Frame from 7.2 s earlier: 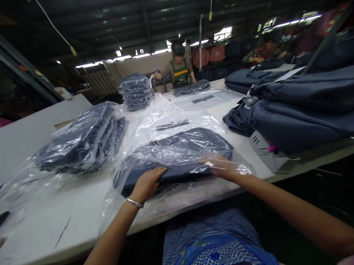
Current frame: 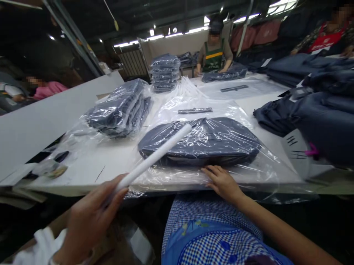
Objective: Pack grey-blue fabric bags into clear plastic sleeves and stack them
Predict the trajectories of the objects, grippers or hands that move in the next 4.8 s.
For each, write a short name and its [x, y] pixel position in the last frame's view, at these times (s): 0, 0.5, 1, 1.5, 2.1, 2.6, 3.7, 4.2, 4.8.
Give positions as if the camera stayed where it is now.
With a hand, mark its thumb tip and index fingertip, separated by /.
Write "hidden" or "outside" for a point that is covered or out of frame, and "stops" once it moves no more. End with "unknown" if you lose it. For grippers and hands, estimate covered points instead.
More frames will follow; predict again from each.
white foam tube: [136, 173] [174, 215] [167, 210] [177, 206] [205, 189] [192, 162] [194, 163] hidden hidden
left hand: [131, 193]/[132, 177] [181, 222]/[189, 210] [185, 215]/[190, 204] [186, 210]/[191, 201] [216, 190]/[222, 187] [214, 165]/[218, 159] [210, 167]/[216, 163] unknown
right hand: [208, 183]/[202, 172] [207, 175]/[202, 174] [205, 170]/[201, 167] [205, 166]/[200, 167] [204, 138]/[199, 136] [206, 138]/[201, 136] [208, 144]/[200, 143] [204, 172]/[198, 169] [207, 182]/[202, 183]

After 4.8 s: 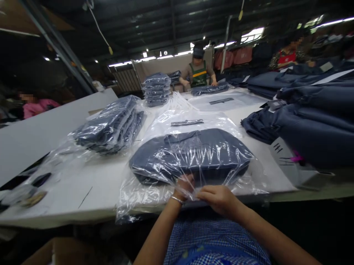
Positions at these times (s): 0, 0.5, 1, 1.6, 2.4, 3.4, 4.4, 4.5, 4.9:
grey-blue fabric bag: [190, 156] [187, 156] [184, 156] [197, 156] [193, 155] hidden [181, 153] [180, 149] [181, 150]
clear plastic sleeve: [190, 167] [187, 169] [183, 167] [195, 167] [191, 166] [176, 167] [181, 166] stops
left hand: [196, 182]/[193, 179] [191, 215]/[198, 208] [180, 175]/[180, 163] [153, 193]/[152, 184] [125, 187]/[125, 178] unknown
right hand: [202, 198]/[196, 199] [199, 193]/[199, 195] [197, 195]/[193, 193] [197, 171]/[193, 159] [196, 172]/[192, 160] [283, 196]/[277, 191] [227, 161]/[228, 150] [225, 158]/[226, 147] [230, 168]/[225, 158]

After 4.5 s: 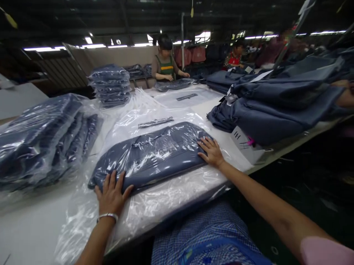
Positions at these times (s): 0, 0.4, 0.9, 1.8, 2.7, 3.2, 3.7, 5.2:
grey-blue fabric bag: [154, 155] [155, 156] [155, 156] [157, 156] [167, 151] [168, 151] [172, 152] [171, 151]
clear plastic sleeve: [156, 172] [156, 173] [159, 172] [157, 160] [167, 154] [168, 154] [170, 153] [171, 153]
left hand: [129, 185]/[123, 173] [131, 192]/[125, 177] unknown
right hand: [200, 154]/[199, 143] [206, 163]/[200, 154] [205, 209]/[196, 193] [181, 151]/[183, 152] stops

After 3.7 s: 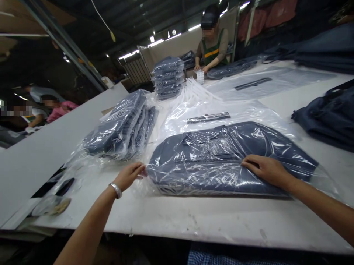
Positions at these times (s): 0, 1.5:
left hand: [145, 167]/[145, 173] [162, 170]/[161, 171]

